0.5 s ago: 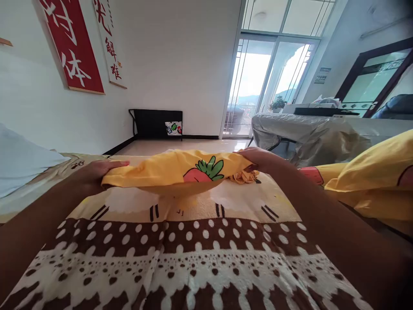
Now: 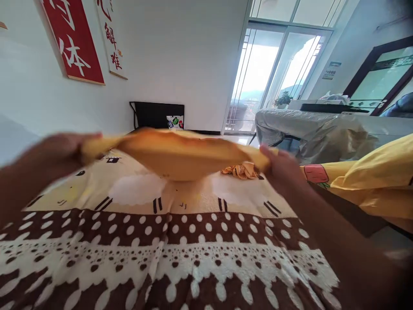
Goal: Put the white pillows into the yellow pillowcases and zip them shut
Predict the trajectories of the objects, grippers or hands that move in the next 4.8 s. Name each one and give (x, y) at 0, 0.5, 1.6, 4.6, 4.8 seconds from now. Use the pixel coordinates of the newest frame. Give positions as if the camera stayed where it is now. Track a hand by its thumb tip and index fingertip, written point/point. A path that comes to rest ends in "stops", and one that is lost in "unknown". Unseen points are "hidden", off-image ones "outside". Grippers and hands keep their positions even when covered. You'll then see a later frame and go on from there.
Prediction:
yellow pillowcase: hidden (181, 239) (188, 222) (163, 216) (166, 215)

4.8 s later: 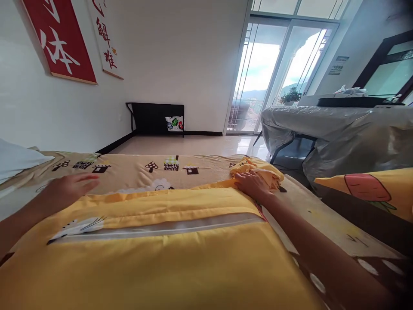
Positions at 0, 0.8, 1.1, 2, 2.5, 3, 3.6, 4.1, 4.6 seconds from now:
yellow pillowcase: (161, 250) (169, 285) (168, 285) (166, 248) (170, 238) (175, 248) (172, 249) (173, 250) (169, 250)
white pillow: (161, 229) (161, 229) (164, 237) (169, 251) (162, 247) (161, 249) (159, 252) stops
right hand: (234, 182)/(235, 181) (274, 204)/(262, 200) (280, 219)/(271, 223) (275, 241)/(268, 237) (280, 220)/(264, 205) (287, 226)/(263, 200) (279, 213)/(269, 200) (282, 214)/(267, 194) (275, 215)/(265, 202)

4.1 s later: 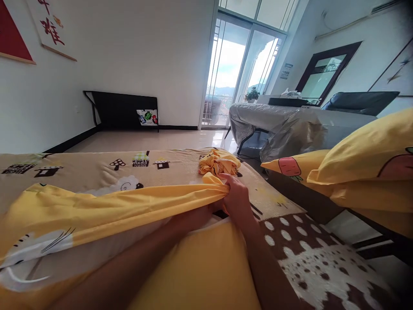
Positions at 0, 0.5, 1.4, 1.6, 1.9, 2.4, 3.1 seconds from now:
right hand: (226, 193)/(217, 179) (221, 195)/(215, 185) (223, 194)/(212, 189) (221, 194)/(212, 188) (223, 195)/(213, 186) (226, 198)/(216, 196) (225, 198)/(214, 190)

